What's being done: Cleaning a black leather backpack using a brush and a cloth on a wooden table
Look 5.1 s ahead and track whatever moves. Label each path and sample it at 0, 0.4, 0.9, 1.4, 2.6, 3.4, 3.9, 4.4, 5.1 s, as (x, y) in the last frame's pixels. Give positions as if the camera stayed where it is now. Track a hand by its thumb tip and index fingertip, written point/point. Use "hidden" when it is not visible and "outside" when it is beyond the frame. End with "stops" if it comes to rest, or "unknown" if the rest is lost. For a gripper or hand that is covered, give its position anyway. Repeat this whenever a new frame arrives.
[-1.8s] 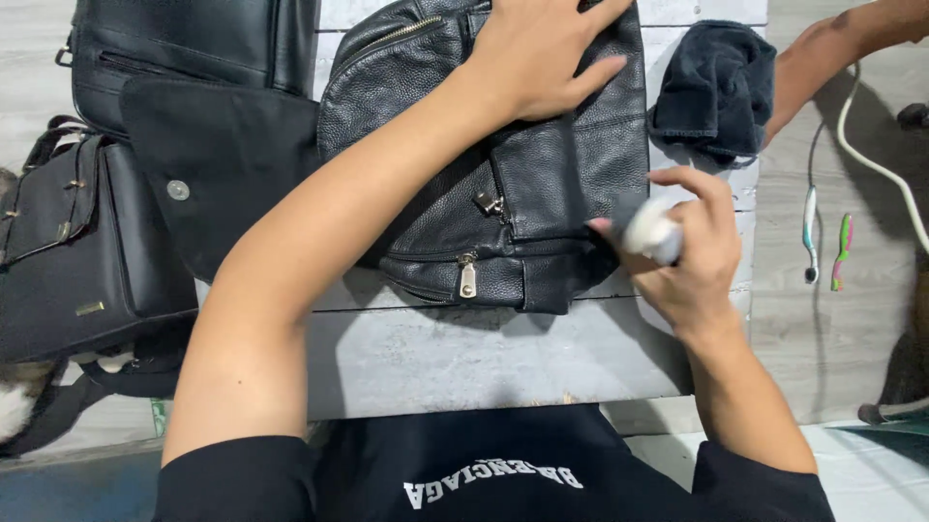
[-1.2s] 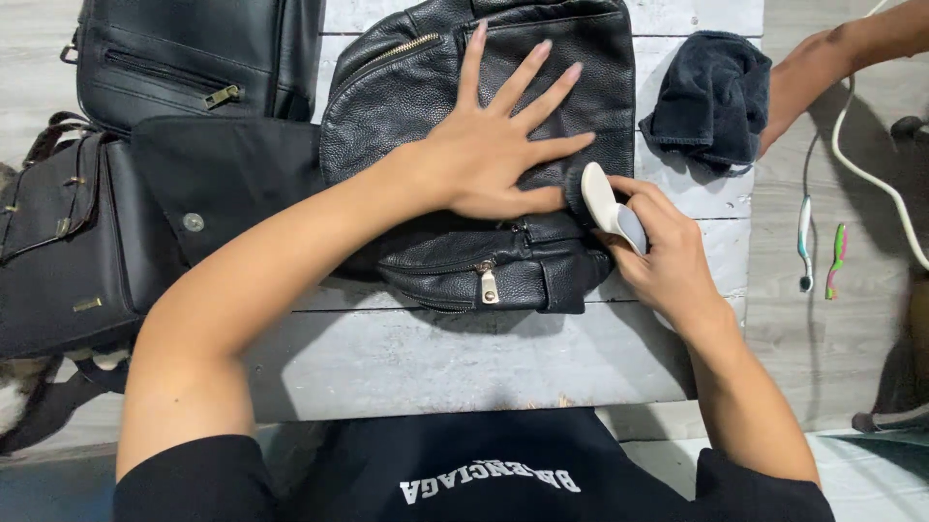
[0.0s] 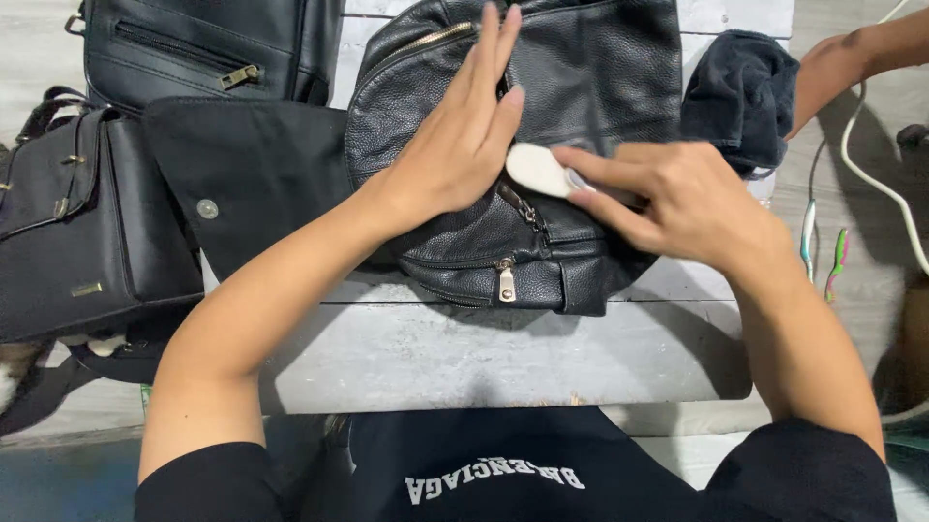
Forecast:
black leather backpack: (525, 145) (529, 146) (531, 146) (533, 146) (538, 150) (540, 153) stops
white cleaning brush: (578, 184) (591, 74) (630, 70) (661, 100) (684, 223) (599, 191) (598, 231) (598, 239) (633, 101)
left hand: (517, 91)/(492, 5) (537, 112)/(509, 25) (560, 149)/(562, 65) (561, 149)/(564, 70) (564, 148)/(571, 67) (546, 122)/(562, 58) (550, 124)/(564, 61) stops
right hand: (579, 191)/(554, 147) (590, 89)/(585, 31) (618, 82)/(640, 23) (648, 115)/(669, 62) (680, 232)/(670, 187) (601, 206)/(588, 157) (603, 245)/(571, 202) (607, 252)/(583, 201) (629, 116)/(638, 57)

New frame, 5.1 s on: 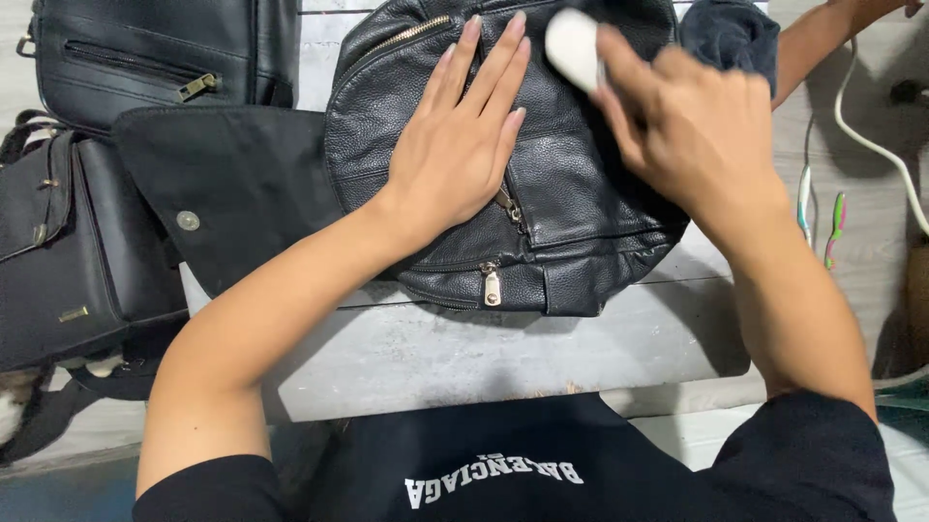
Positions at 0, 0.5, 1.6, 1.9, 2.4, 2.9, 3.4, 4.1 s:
white cleaning brush: (605, 80) (602, 62) (581, 165) (572, 47) (669, 127) (651, 24) (702, 186) (603, 229)
left hand: (522, 115)/(528, 44) (521, 113)/(526, 39) (532, 118)/(477, 8) (540, 132)/(503, 30) (549, 133)/(510, 29) (549, 138)/(513, 32) (552, 139)/(518, 33) (537, 118)/(515, 33)
right hand: (602, 95)/(606, 32) (594, 87)/(603, 26) (574, 181)/(563, 124) (568, 65)/(576, 2) (663, 135)/(674, 80) (648, 39)/outside (694, 204)/(691, 152) (612, 246)/(580, 192)

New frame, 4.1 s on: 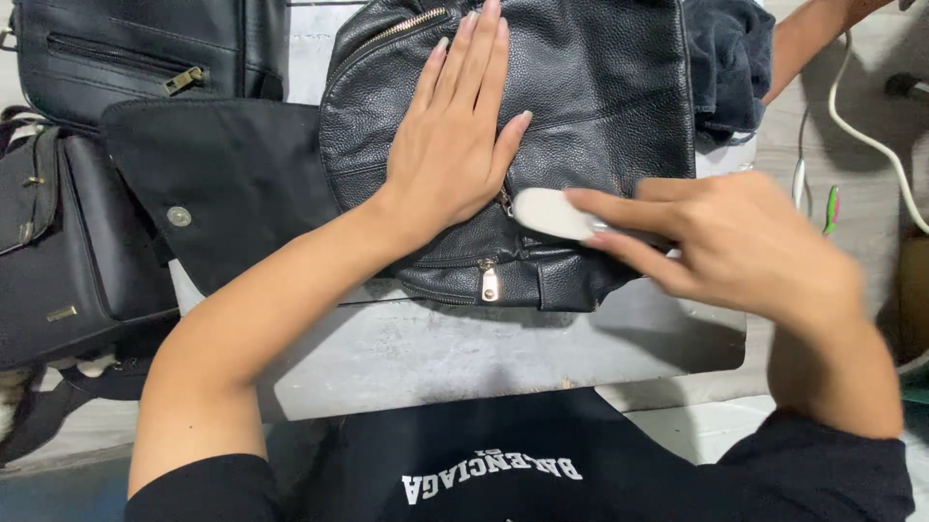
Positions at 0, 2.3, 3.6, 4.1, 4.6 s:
white cleaning brush: (595, 225) (413, 82) (424, 87) stops
dark cloth: (729, 70) hidden (627, 148) (660, 212) (747, 56)
left hand: (528, 114)/(505, 27) outside (497, 109)/(503, 16) (498, 106)/(500, 10) (477, 79)/outside

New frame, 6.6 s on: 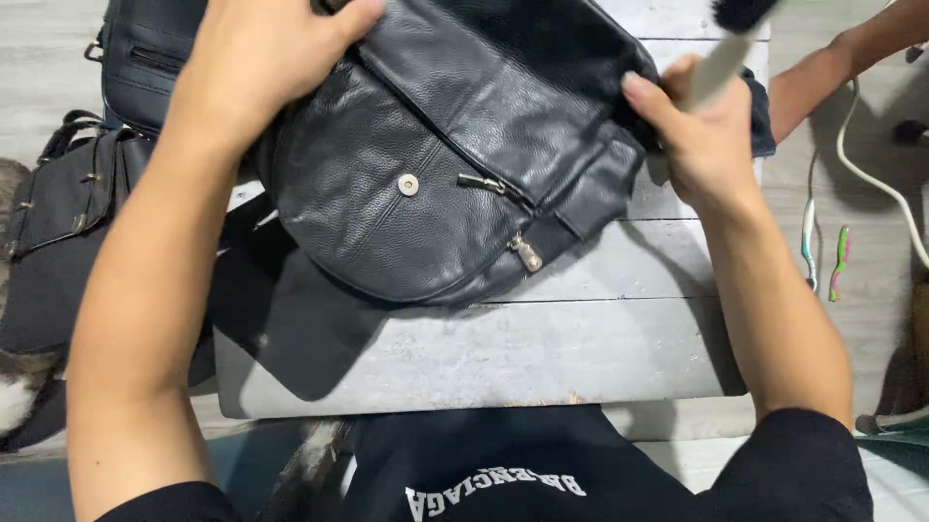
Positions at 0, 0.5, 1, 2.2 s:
white cleaning brush: (714, 75) (670, 48) (724, 90) (694, 71)
right hand: (633, 83)/(682, 100) (638, 47)/(680, 77) (738, 108)/(739, 111) (694, 93)/(689, 54)

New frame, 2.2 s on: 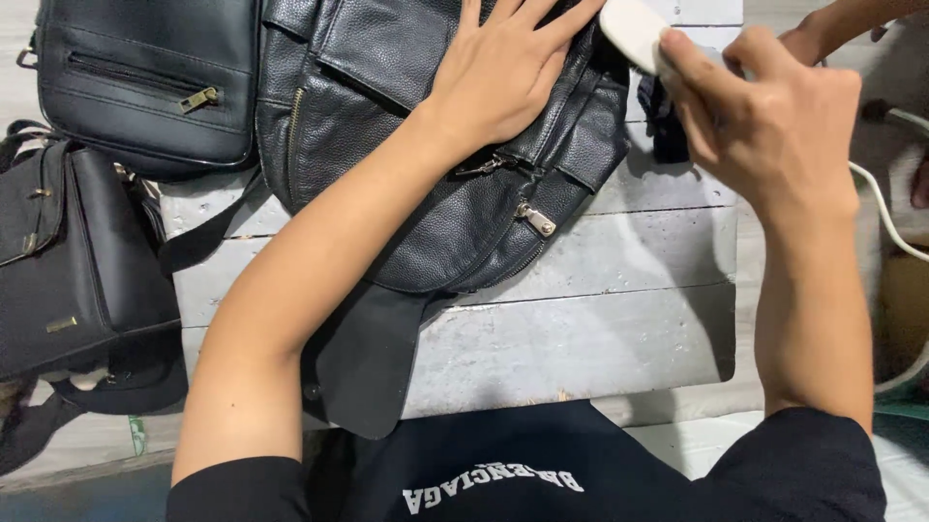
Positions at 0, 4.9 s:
white cleaning brush: (668, 61) (597, 234)
right hand: (668, 84)/(662, 43) (604, 241)/(589, 217)

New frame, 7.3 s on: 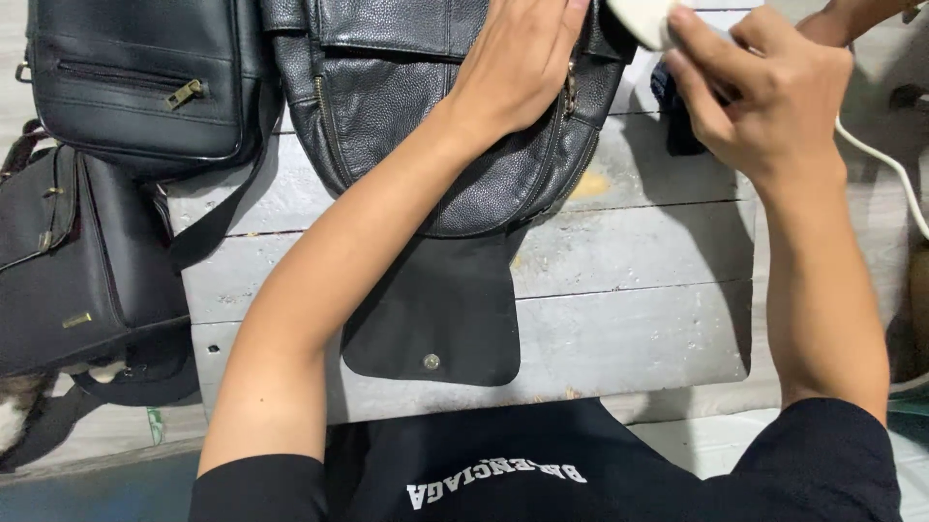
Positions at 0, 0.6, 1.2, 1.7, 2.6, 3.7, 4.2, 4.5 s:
white cleaning brush: (679, 35) (661, 55) (657, 5) hidden hidden (556, 123) (435, 113) (314, 151)
dark cloth: (678, 104) (678, 104) (678, 104) (678, 104) (678, 104) (678, 104) (678, 104) (692, 71)
left hand: outside/(583, 7) (542, 22)/(556, 17) (540, 15)/(547, 11) (536, 15)/outside (536, 16)/outside (578, 102)/(589, 51) (421, 140)/(419, 122) (318, 175)/(298, 187)
right hand: (675, 52)/(677, 19) (661, 63)/(664, 29) outside/(681, 26) outside/(682, 11) unknown

